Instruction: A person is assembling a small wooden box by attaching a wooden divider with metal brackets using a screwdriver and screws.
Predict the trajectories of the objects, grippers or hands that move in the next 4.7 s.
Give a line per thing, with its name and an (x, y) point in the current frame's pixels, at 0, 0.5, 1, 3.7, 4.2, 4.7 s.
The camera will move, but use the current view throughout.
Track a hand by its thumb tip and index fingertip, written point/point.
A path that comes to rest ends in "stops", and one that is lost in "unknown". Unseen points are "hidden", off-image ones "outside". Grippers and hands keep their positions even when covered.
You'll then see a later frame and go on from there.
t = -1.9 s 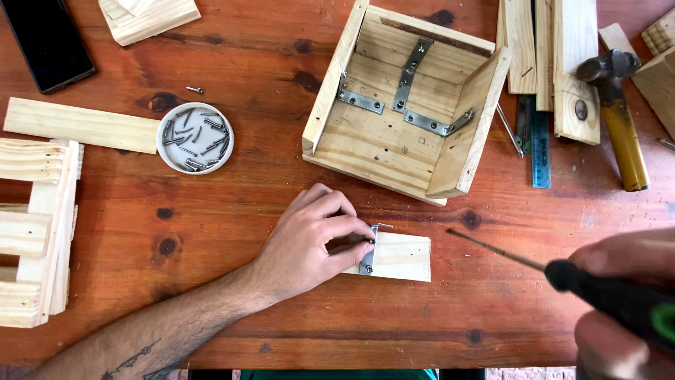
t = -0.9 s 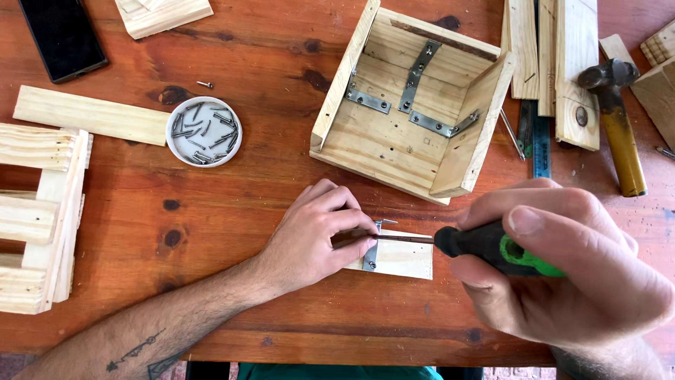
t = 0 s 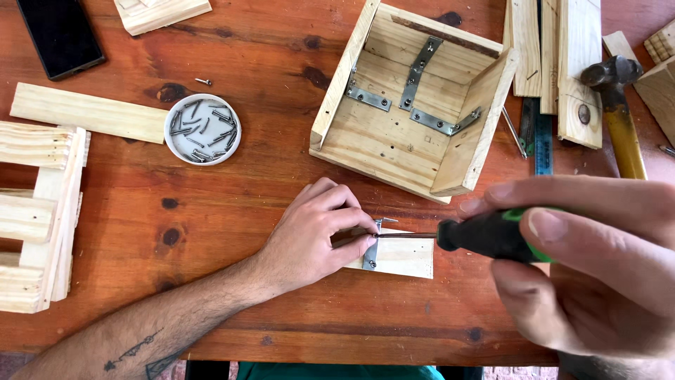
green and black screwdriver: (472, 234) (485, 233) (498, 249) hidden hidden (483, 271)
right hand: (506, 271)/(536, 201) (537, 273)/(577, 227) (522, 289)/(597, 234) unknown

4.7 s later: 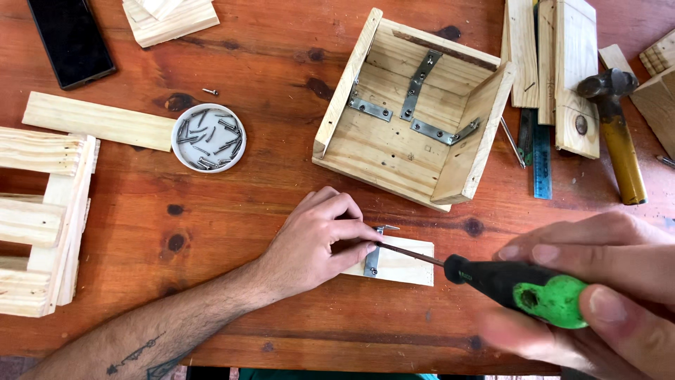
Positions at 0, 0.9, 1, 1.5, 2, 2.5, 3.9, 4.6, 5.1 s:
green and black screwdriver: (483, 278) (478, 274) (481, 276) (486, 282) (472, 291) (479, 269) (495, 252) (492, 291) (482, 299)
right hand: (547, 321)/(533, 243) (576, 304)/(568, 288) (559, 298)/(575, 275) (565, 335)/(538, 261) (546, 331)/(516, 290) (554, 311)/(561, 260) (606, 283)/(633, 246) (538, 348)/(527, 291) unknown

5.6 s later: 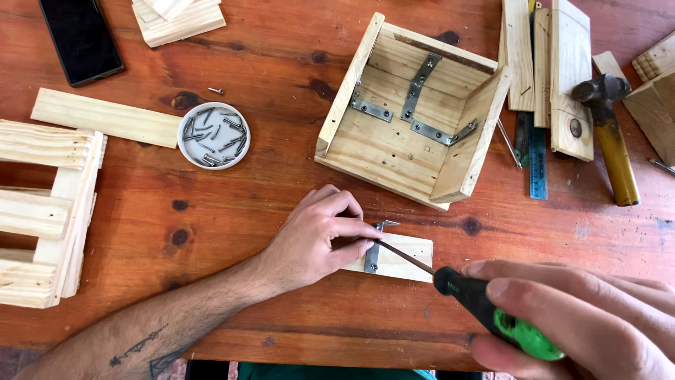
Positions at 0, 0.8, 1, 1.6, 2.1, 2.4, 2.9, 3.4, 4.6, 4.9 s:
green and black screwdriver: (469, 294) (483, 280) (487, 267) (477, 263) (465, 280) (469, 286) (469, 277) (470, 264) (482, 277) (602, 270)
right hand: (458, 338)/(507, 262) (540, 344)/(508, 253) (521, 315)/(537, 237) (558, 297)/(513, 247) (498, 328)/(509, 284) (484, 330)/(497, 280) (513, 292)/(501, 268) (479, 290)/(502, 257) (469, 304)/(494, 251) (600, 274)/(583, 249)

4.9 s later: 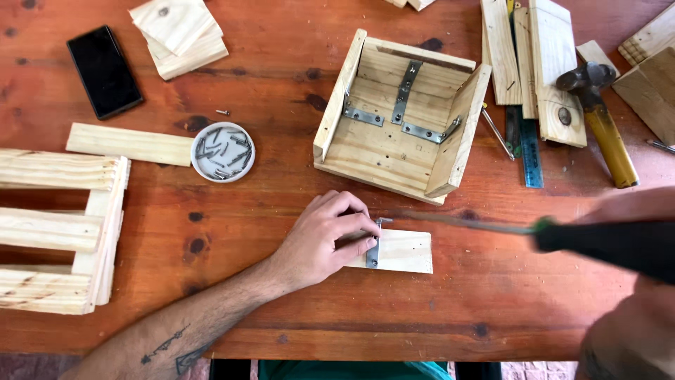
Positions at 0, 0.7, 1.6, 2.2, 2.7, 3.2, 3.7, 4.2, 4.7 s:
green and black screwdriver: (580, 241) (528, 126) (503, 122) stops
small wooden panel with metal bracket: (386, 249) (383, 224) (379, 222) (378, 223) (372, 227) (382, 217) (380, 218) (385, 185) (386, 175)
left hand: (375, 242)/(379, 237) (364, 212)/(367, 209) (358, 213)/(370, 206) (358, 212)/(370, 202) (349, 203)/(372, 195) (344, 207)/(373, 196) (369, 230)/(371, 214) (333, 190)/(346, 158) (334, 181)/(350, 152)
right hand: (586, 248)/(570, 227) (514, 139)/(525, 120) (433, 193)/(465, 145) (446, 182)/(473, 122) (404, 236)/(399, 225) (419, 216)/(413, 213) (413, 221)/(408, 215) (427, 193)/(422, 177) (426, 181)/(426, 162)

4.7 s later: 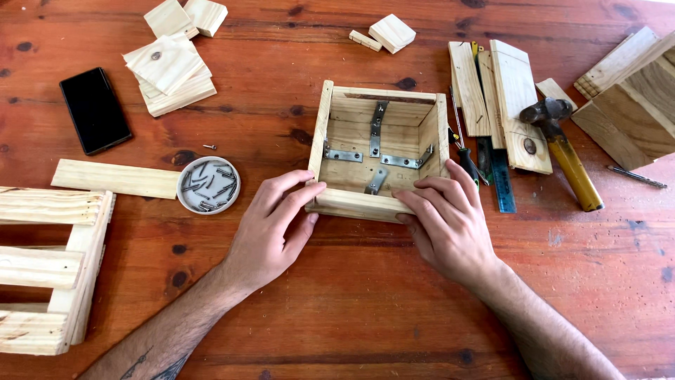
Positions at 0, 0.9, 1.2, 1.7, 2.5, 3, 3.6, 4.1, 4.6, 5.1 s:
small wooden panel with metal bracket: (362, 205) (362, 209) (363, 208) (363, 208) (367, 206) (371, 210) (371, 211) (371, 211) (310, 218) (323, 162)
open wooden box with metal brackets: (377, 157) (377, 157) (377, 158) (378, 158) (377, 157) (378, 157) (377, 157) (376, 158) (365, 190) (373, 209)
left hand: (312, 212)/(327, 184) (313, 214)/(331, 192) (312, 215)/(331, 188) (314, 212)/(329, 186) (334, 233)/(357, 216) (342, 244)/(366, 229) (328, 243)/(340, 226) (292, 217)/(283, 182) (248, 180)/(264, 170) (263, 182)/(289, 186)
right hand: (399, 210)/(399, 192) (398, 213)/(391, 192) (399, 214)/(393, 191) (400, 213)/(395, 194) (398, 212)/(394, 192) (397, 217)/(392, 198) (455, 194)/(442, 171) (448, 187)/(421, 185) (386, 264)/(360, 250) (481, 183)/(455, 171)

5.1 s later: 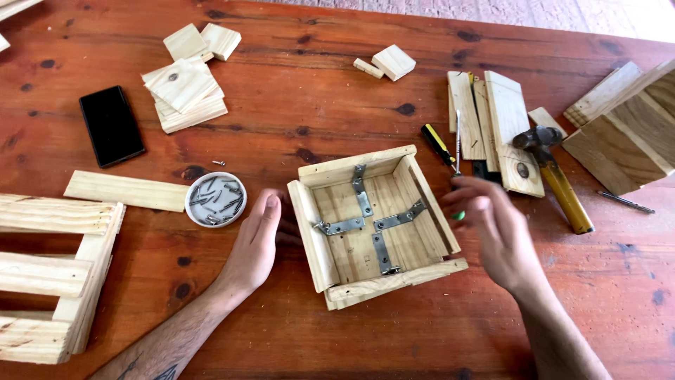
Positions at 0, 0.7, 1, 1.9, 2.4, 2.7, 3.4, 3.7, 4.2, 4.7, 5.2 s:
small wooden panel with metal bracket: (313, 234) (313, 234) (313, 234) (386, 181) (366, 206) (370, 222) (363, 222) (352, 227) (353, 224) (353, 228) (351, 222)
open wooden box with metal brackets: (373, 225) (373, 225) (375, 225) (376, 239) (374, 273) (374, 288) (369, 287) stops
left hand: (270, 196)/(294, 201) (255, 182)/(285, 183) (276, 192)/(305, 181) (312, 211)/(324, 180) (313, 281)/(322, 223) (302, 285)/(321, 240) (303, 231)/(321, 201) (308, 237)/(323, 206) (315, 245)/(329, 224) (314, 246)/(327, 224) (313, 247)/(325, 230)
right hand: (477, 201)/(452, 190) (483, 212)/(453, 259) (494, 187)/(447, 189) (429, 246)/(455, 278) (433, 272)/(476, 272) (442, 299)/(487, 290) (374, 252)/(377, 212) (372, 255)/(379, 226) (377, 250)/(367, 210) (378, 233)/(376, 222) (373, 226)/(368, 212)

